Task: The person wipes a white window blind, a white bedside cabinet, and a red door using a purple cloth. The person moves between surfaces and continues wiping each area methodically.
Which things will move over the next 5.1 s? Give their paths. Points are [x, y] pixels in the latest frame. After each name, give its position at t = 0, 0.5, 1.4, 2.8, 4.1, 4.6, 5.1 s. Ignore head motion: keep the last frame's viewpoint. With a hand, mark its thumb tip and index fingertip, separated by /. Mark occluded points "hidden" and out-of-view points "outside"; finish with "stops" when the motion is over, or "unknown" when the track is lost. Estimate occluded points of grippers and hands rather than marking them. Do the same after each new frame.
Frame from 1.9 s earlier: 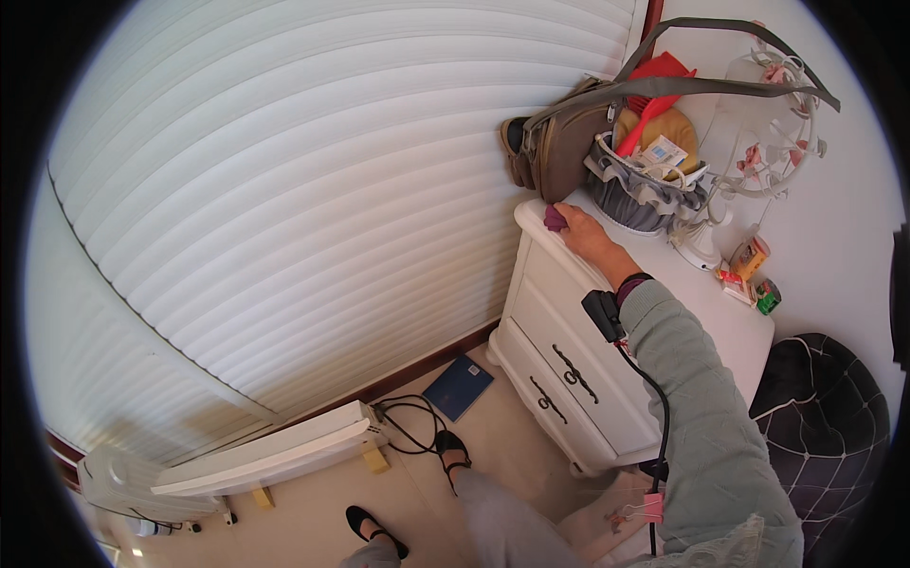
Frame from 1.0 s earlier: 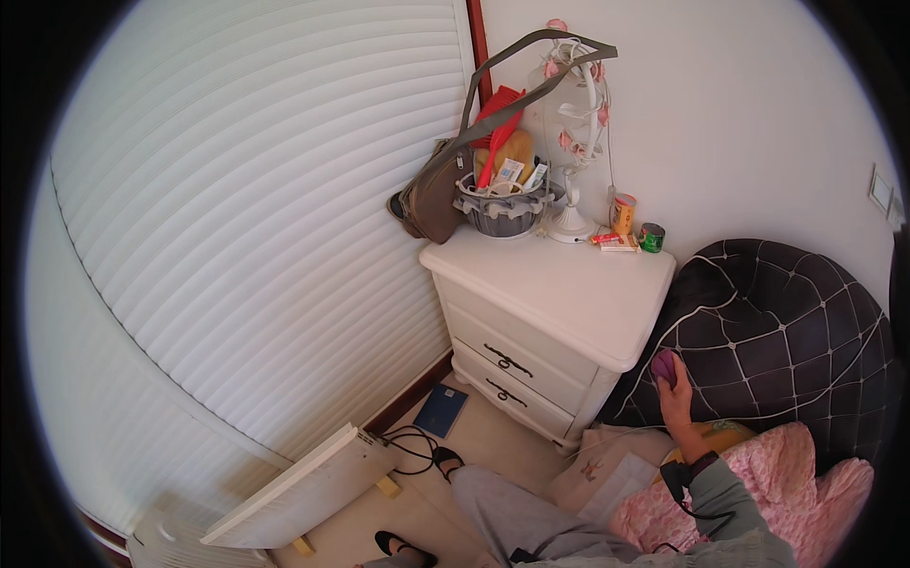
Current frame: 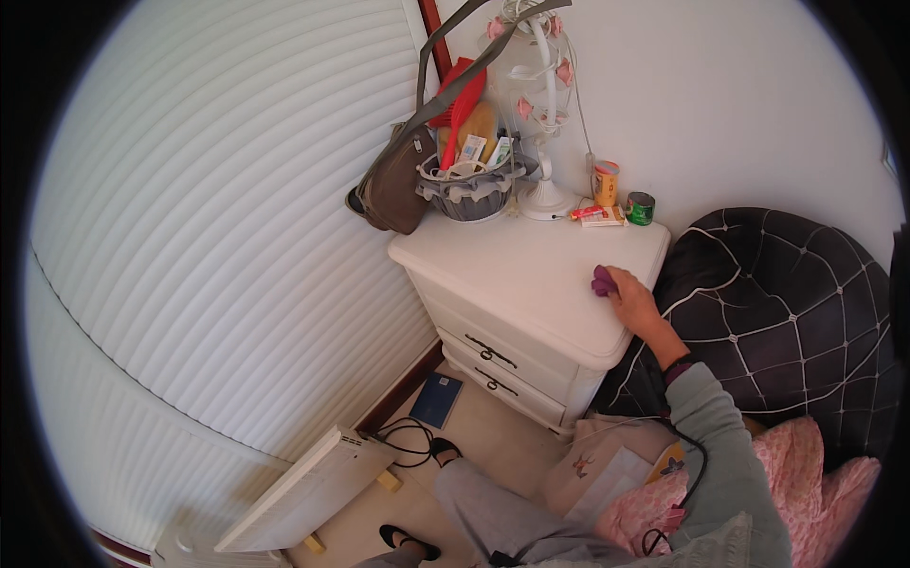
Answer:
purple cloth: [603, 281] [569, 368] [632, 366] [487, 442] [241, 549] outside hidden
right hand: [613, 293]/[607, 269] [588, 377]/[572, 353] [618, 368]/[633, 352] [495, 435]/[481, 433] [235, 544]/[243, 548] outside unknown

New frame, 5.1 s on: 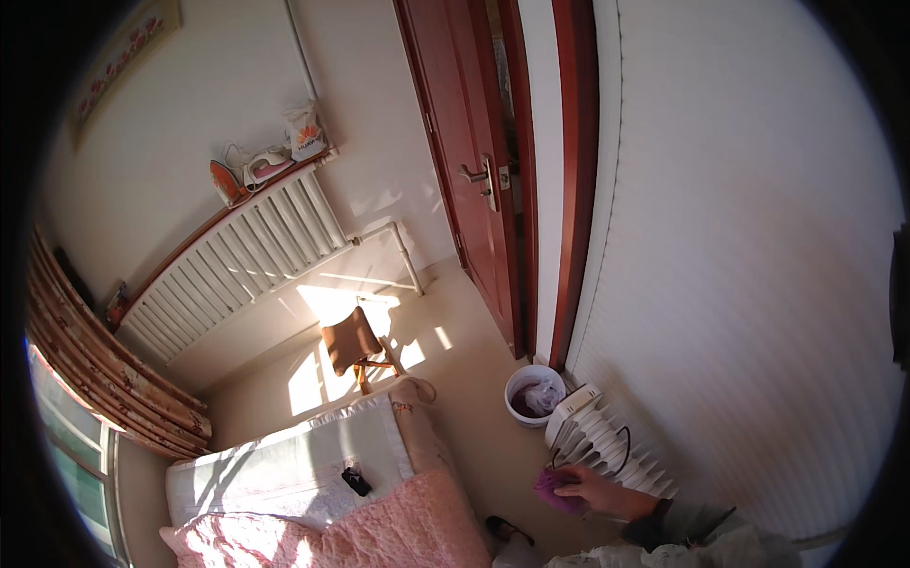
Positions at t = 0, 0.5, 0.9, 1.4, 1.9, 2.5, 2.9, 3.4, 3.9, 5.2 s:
purple cloth: [559, 490] [500, 285] [505, 169] [485, 178] [392, 210] [387, 161] [339, 125] [378, 77] [348, 44] outside
red wooden door with metal handle: [466, 156] [466, 156] [480, 127] [470, 119] [382, 130] [321, 130] [316, 140] [328, 129] [308, 101] [301, 84]
left hand: outside [370, 504]/[367, 501] [361, 447]/[360, 448] [339, 401]/[340, 401] [342, 199]/[335, 185] [280, 188]/[280, 191] [275, 201]/[273, 204] [269, 204]/[269, 207] [269, 192]/[269, 196] [272, 195]/[274, 199]
right hand: [554, 492]/[547, 477] [494, 288]/[506, 256] [501, 165]/[512, 156] [479, 174]/[496, 162] [389, 214]/[396, 201] [386, 167]/[390, 152] [342, 133]/[341, 118] [375, 79]/[381, 68] [350, 53]/[348, 45] outside

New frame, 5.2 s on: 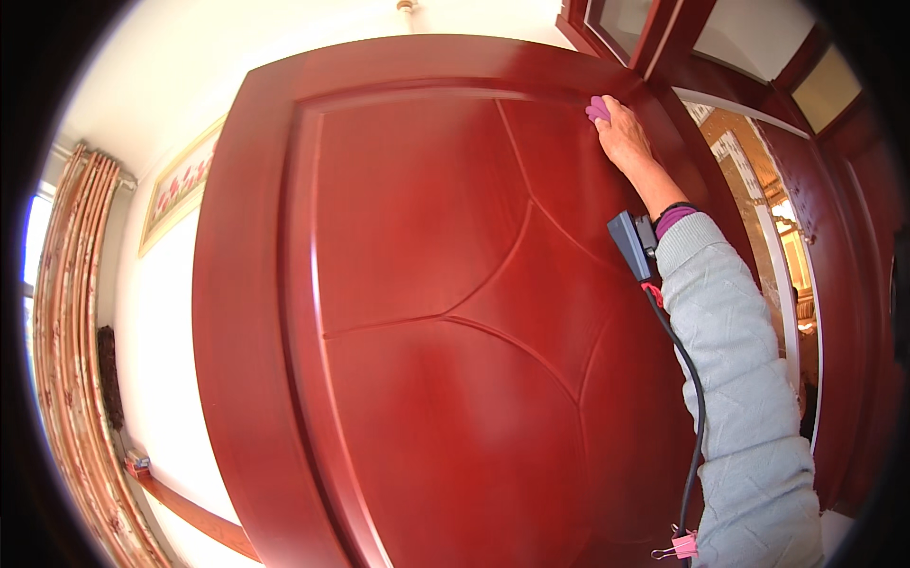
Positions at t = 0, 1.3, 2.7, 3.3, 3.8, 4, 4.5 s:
purple cloth: [599, 111] outside outside outside outside outside outside
red wooden door with metal handle: [462, 383] [484, 506] [449, 561] [437, 551] [444, 528] [446, 536] [448, 528]
right hand: [597, 117]/[601, 96] outside outside outside outside outside outside

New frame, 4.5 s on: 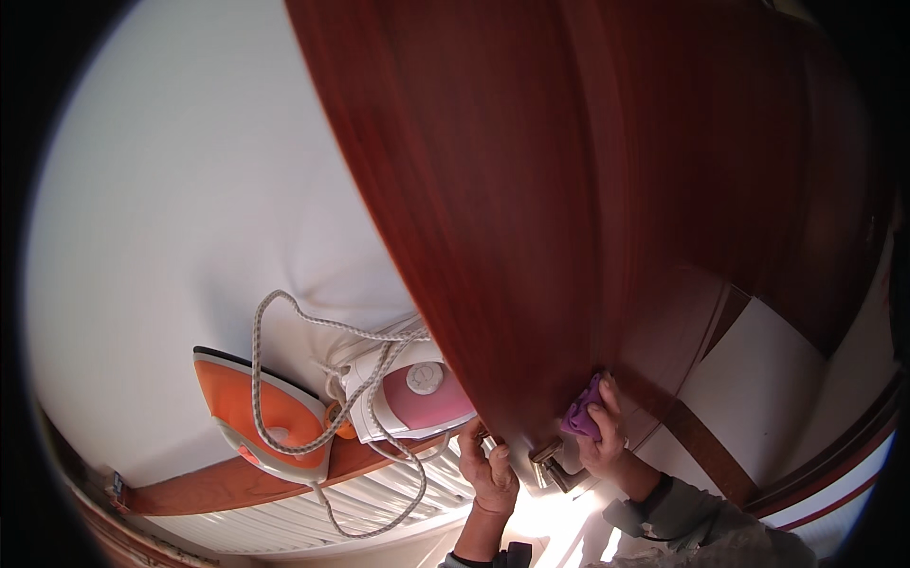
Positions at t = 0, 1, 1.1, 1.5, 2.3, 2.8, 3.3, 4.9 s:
purple cloth: [584, 408] [592, 507] [603, 531] outside [800, 340] [820, 206] [815, 213] outside
red wooden door with metal handle: [569, 241] [624, 243] [666, 256] [824, 289] [848, 287] [854, 243] [842, 242] [861, 182]
left hand: [503, 447]/[483, 414] [524, 484]/[527, 441] [544, 514]/[553, 465] outside/[676, 546] [804, 362]/[797, 315] [812, 222]/[813, 179] [807, 217]/[806, 189] outside
right hand: [576, 429]/[587, 407] [581, 515]/[616, 496] [588, 541]/[633, 518] outside unknown

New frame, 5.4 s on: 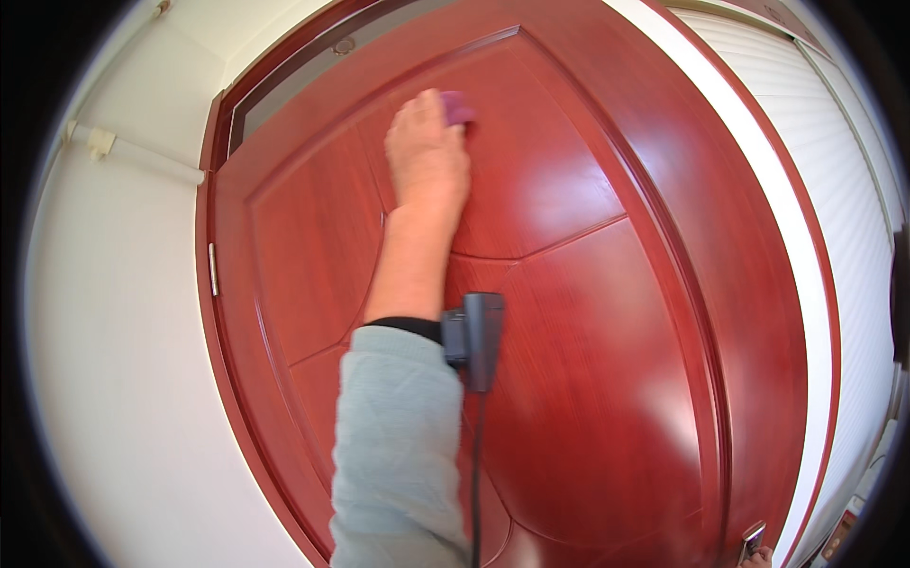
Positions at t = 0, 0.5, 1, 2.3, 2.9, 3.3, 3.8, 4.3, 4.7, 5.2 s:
purple cloth: [454, 109] [284, 200] [634, 127] [266, 291] [321, 483] [343, 467] [309, 397] [288, 441] [233, 368] outside
left hand: [457, 129]/[442, 100] [290, 204]/[283, 190] [621, 144]/[626, 106] [271, 306]/[257, 281] [324, 498]/[305, 478] [338, 483]/[325, 459] [310, 416]/[295, 392] [282, 454]/[270, 431] [237, 379]/[226, 358] outside
right hand: outside outside outside [743, 565]/[746, 554] [754, 560]/[761, 562] [750, 563]/[753, 553] [756, 561]/[760, 562] [749, 563]/[751, 556] [764, 560]/[768, 563] [772, 559]/[776, 560]

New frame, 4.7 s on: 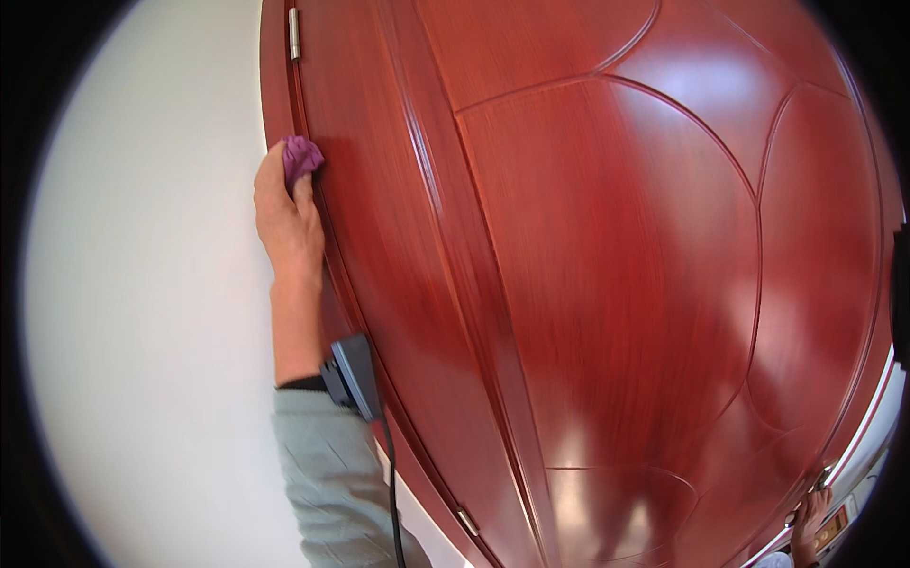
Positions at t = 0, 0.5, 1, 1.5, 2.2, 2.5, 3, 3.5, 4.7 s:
purple cloth: [300, 160] [461, 520] [479, 503] [520, 547] [535, 308] [625, 535] [521, 69] [763, 432] [837, 320]
left hand: [302, 177]/[290, 145] [466, 526]/[448, 517] [488, 511]/[465, 499] [530, 552]/[511, 543] [529, 331]/[526, 295] [633, 546]/[646, 531] [528, 78]/[496, 29] [749, 437]/[770, 418] [828, 316]/[833, 306]
right hand: [809, 498]/[809, 502] [814, 498]/[813, 503] [813, 502]/[812, 504] [813, 503]/[812, 504] [809, 503]/[809, 505] [808, 504]/[808, 505] [805, 504]/[806, 506] [798, 511]/[800, 511] [801, 514]/[803, 513]

